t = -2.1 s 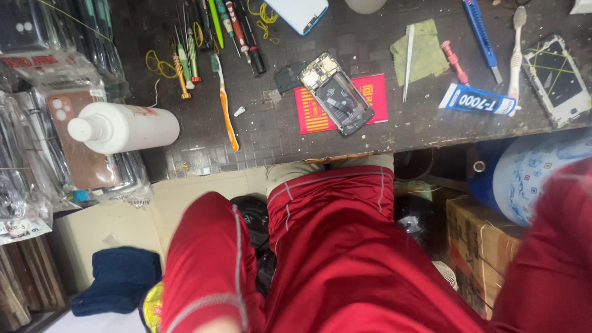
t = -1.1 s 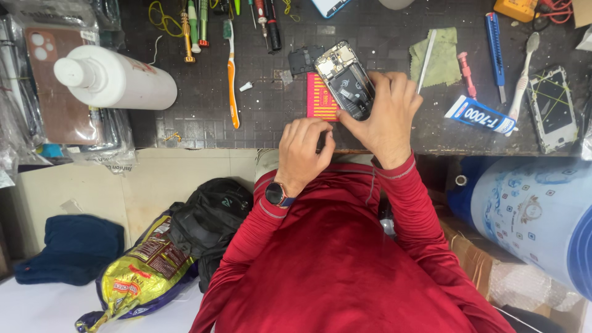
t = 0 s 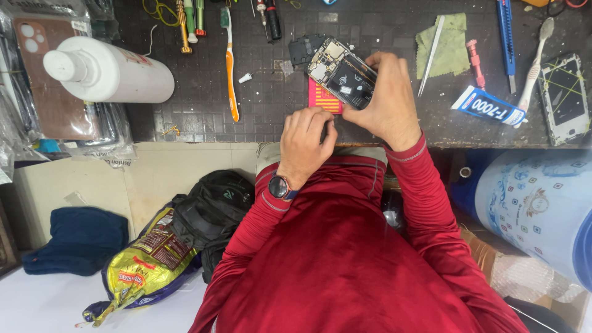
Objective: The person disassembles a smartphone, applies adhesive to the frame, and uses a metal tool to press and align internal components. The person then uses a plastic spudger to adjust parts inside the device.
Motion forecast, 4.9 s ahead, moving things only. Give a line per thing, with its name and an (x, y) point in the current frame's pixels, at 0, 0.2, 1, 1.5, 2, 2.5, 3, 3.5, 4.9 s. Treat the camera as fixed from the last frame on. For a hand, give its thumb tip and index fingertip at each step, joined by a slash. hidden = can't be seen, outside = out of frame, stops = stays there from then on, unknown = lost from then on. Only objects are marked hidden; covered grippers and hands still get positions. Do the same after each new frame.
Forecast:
opened black smartphone with exposed internals: (347, 78) (347, 77) (359, 104) (369, 126) (359, 115) (355, 114) (350, 111) stops
left hand: (330, 122)/(328, 118) (330, 123)/(327, 116) (337, 101)/(354, 91) (350, 125)/(367, 115) (343, 118)/(356, 102) (342, 121)/(352, 102) (340, 121)/(350, 105) (343, 128)/(347, 106) (343, 139)/(343, 118)
right hand: (347, 103)/(372, 61) (345, 103)/(372, 57) (347, 141)/(396, 99) (391, 110)/(398, 107) (380, 113)/(401, 94) (377, 121)/(371, 101) (374, 127)/(366, 99) (376, 129)/(369, 107) (363, 132)/(366, 107)

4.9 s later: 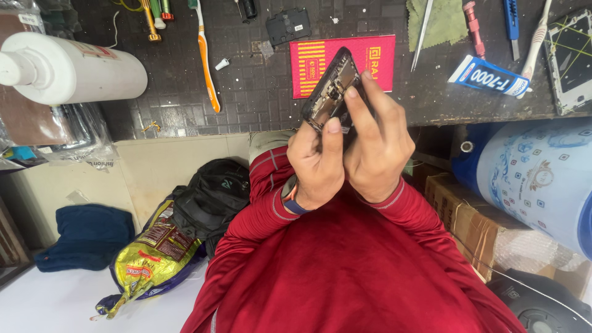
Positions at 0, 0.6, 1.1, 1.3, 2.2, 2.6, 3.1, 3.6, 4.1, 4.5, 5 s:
opened black smartphone with exposed internals: (335, 96) (341, 143) (339, 162) (340, 157) (336, 147) (352, 174) (349, 189) (348, 189) (347, 187) (341, 180) (333, 172)
left hand: (333, 124)/(333, 101) (347, 160)/(339, 125) (354, 168)/(355, 145) (349, 169)/(353, 141) (346, 153)/(338, 132) (345, 163)/(361, 91) (338, 179)/(334, 168) (345, 177)/(331, 172) (350, 177)/(334, 168) (321, 181)/(336, 158) (314, 184)/(307, 164)
right hand: (354, 115)/(354, 89) (367, 162)/(391, 133) (371, 170)/(392, 145) (370, 169)/(392, 142) (364, 164)/(383, 136) (381, 161)/(360, 150) (371, 172)/(348, 151) (369, 171)/(344, 158) (371, 171)/(344, 151) (364, 165)/(351, 156) (356, 156)/(344, 158)

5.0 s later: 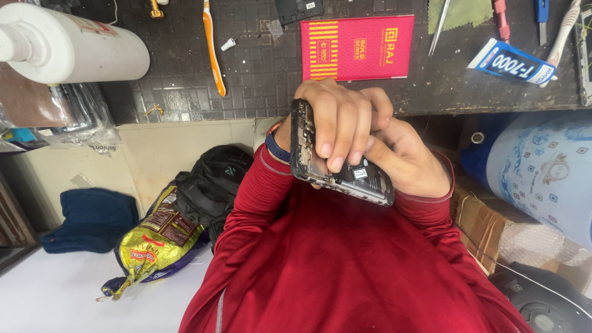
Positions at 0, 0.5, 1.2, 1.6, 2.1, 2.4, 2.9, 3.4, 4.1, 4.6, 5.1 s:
opened black smartphone with exposed internals: (342, 162) (338, 141) (346, 117) (352, 114) (354, 82) (353, 72) (356, 69) (358, 69) (355, 71) stops
blue T-7000 adhesive tube: (512, 63) (512, 63) (512, 63) (512, 63) (512, 63) (512, 63) (512, 63) (569, 89) (413, 66) stops
left hand: (323, 174)/(316, 153) (329, 153)/(315, 133) (338, 140)/(317, 106) (338, 129)/(315, 107) (340, 95)/(339, 71) (337, 83)/(335, 66) stops
right hand: (365, 146)/(353, 148) (411, 125)/(407, 98) (369, 124)/(378, 113) (373, 119)/(374, 107) (368, 84)/(365, 73) (358, 71)/(356, 57) (510, 100)/(538, 63) (555, 95)/(581, 89) (413, 80)/(410, 59) (409, 73)/(407, 57) (402, 73)/(401, 58)

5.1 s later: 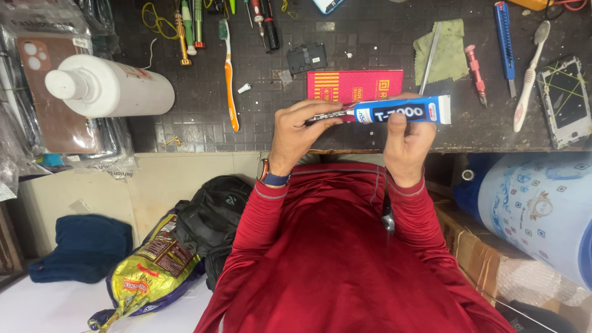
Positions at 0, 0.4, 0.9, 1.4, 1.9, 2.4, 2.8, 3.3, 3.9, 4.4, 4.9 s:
opened black smartphone with exposed internals: (352, 112) (352, 111) (352, 111) (351, 111) (351, 111) (343, 112) (343, 112) (338, 112) (339, 112) (350, 110) (351, 111)
blue T-7000 adhesive tube: (400, 112) (399, 112) (398, 112) (397, 114) (398, 116) (389, 115) (387, 114) (382, 114) (384, 114) (399, 112) (402, 111)
right hand: (394, 115)/(393, 103) (394, 112)/(392, 101) (393, 112)/(389, 103) (394, 113)/(393, 102) (392, 117)/(390, 103) (384, 115)/(380, 105) (385, 114)/(381, 105) (377, 115)/(372, 105) (380, 115)/(375, 106) (396, 112)/(393, 101) (399, 113)/(397, 99)

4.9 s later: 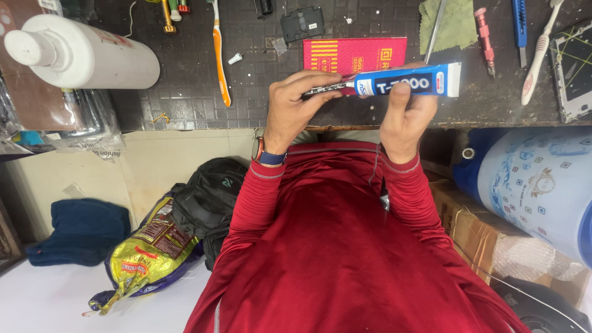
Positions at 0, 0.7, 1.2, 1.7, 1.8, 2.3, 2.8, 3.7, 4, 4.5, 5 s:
blue T-7000 adhesive tube: (405, 82) (423, 82) (462, 28) (452, 33) stops
left hand: (334, 94)/(337, 77) (335, 93)/(336, 77) (334, 91)/(332, 73) (325, 86)/(315, 68) (325, 86)/(315, 69) (324, 87)/(314, 68) (325, 87)/(318, 74) (324, 84)/(317, 79) (324, 85)/(322, 79) (321, 82)/(315, 81) (322, 82)/(316, 81)
right hand: (401, 86)/(399, 72) (425, 81)/(418, 70) (459, 29)/(469, 28) (349, 89)/(356, 70) (343, 88)/(346, 71) (333, 83)/(334, 70) (334, 87)/(334, 80) (344, 88)/(334, 77) (344, 86)/(334, 76) (344, 84)/(339, 71) (346, 85)/(339, 73)

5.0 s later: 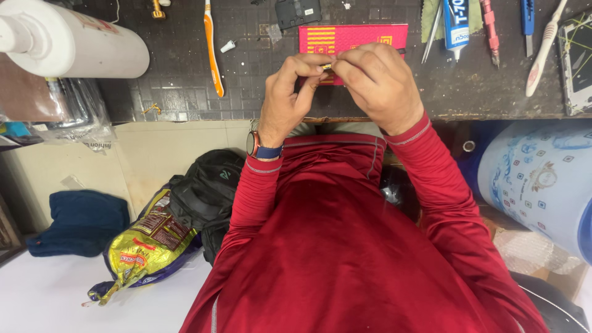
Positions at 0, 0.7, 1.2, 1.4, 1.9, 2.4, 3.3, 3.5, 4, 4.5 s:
metal tweezers: (433, 30) (433, 30) (433, 30) (433, 30) (433, 30) (433, 30) (433, 30) (433, 30) (430, 27) (418, 29)
left hand: (320, 72)/(313, 71) (321, 72)/(314, 72) (323, 74)/(313, 64) (324, 74)/(310, 61) (324, 74)/(320, 62) (324, 73)/(323, 66) (323, 71)/(318, 55) (322, 72)/(320, 58) (320, 74)/(320, 61) (322, 77)/(322, 64)
right hand: (344, 75)/(337, 63) (346, 70)/(344, 61) (343, 67)/(344, 61) (345, 70)/(341, 62) (344, 71)/(341, 64) (347, 74)/(335, 65) (344, 73)/(333, 61) (377, 59)/(386, 43) (424, 43)/(434, 23) (424, 57)/(431, 35)

